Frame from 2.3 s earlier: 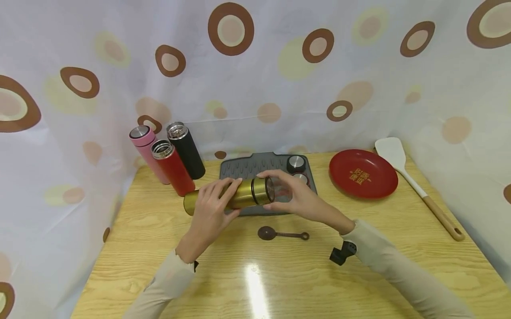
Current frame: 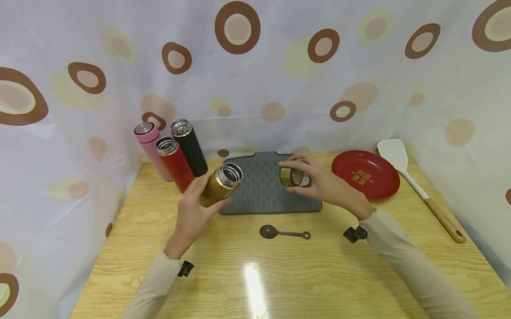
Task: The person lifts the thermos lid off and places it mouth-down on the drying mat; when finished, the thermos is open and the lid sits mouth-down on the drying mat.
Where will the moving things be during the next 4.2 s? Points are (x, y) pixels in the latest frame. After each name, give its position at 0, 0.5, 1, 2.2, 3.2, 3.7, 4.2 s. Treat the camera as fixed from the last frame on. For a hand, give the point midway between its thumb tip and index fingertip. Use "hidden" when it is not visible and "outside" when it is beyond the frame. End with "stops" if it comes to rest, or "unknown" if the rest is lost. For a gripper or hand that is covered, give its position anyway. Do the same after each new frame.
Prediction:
gold thermos body: (220, 184) (199, 182) (185, 177) (178, 181) stops
gold thermos lid: (291, 175) (296, 159) (286, 156) (277, 168) stops
left hand: (229, 186) (210, 173) (193, 169) (185, 174) (183, 174) (165, 168) (144, 159)
right hand: (290, 178) (297, 159) (288, 155) (279, 168) stops

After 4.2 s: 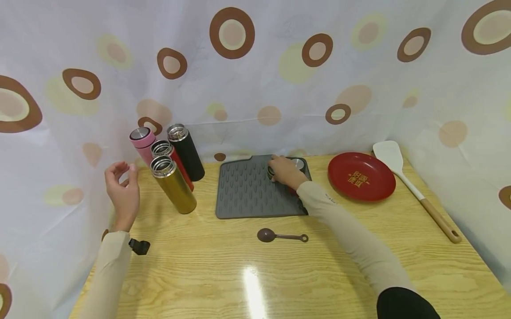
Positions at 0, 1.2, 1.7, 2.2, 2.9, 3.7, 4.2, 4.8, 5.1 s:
pink thermos body: (147, 156) (147, 155) (146, 168) (128, 168) (123, 176) (210, 203) (215, 204) (217, 207) (220, 208)
pink thermos lid: (141, 136) (142, 137) (135, 145) (105, 142) (93, 137) (245, 188) (262, 196) (262, 200) (265, 200)
left hand: (140, 164) (156, 153) (155, 159) (131, 156) (130, 160) (229, 199) (247, 200) (248, 204) (252, 205)
right hand: (275, 174) (275, 174) (276, 173) (275, 172) (277, 163) (276, 161) (263, 188) (266, 204) (273, 177)

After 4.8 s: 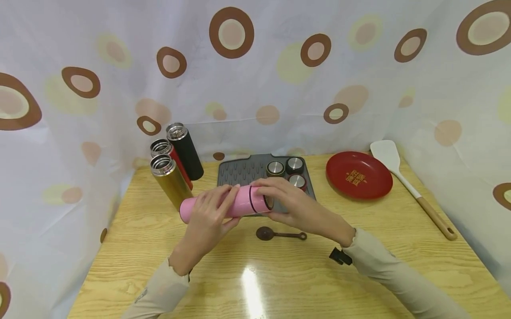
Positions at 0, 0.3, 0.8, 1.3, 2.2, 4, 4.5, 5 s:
pink thermos body: (216, 205) (220, 206) (219, 206) (220, 209) (217, 205) (112, 167) (85, 155) (141, 174)
pink thermos lid: (261, 198) (265, 198) (264, 201) (263, 200) (262, 197) (273, 190) stops
left hand: (247, 202) (251, 204) (250, 205) (249, 206) (246, 203) (114, 162) (91, 148) (149, 165)
right hand: (265, 202) (272, 176) (266, 201) (264, 195) (268, 203) (275, 188) stops

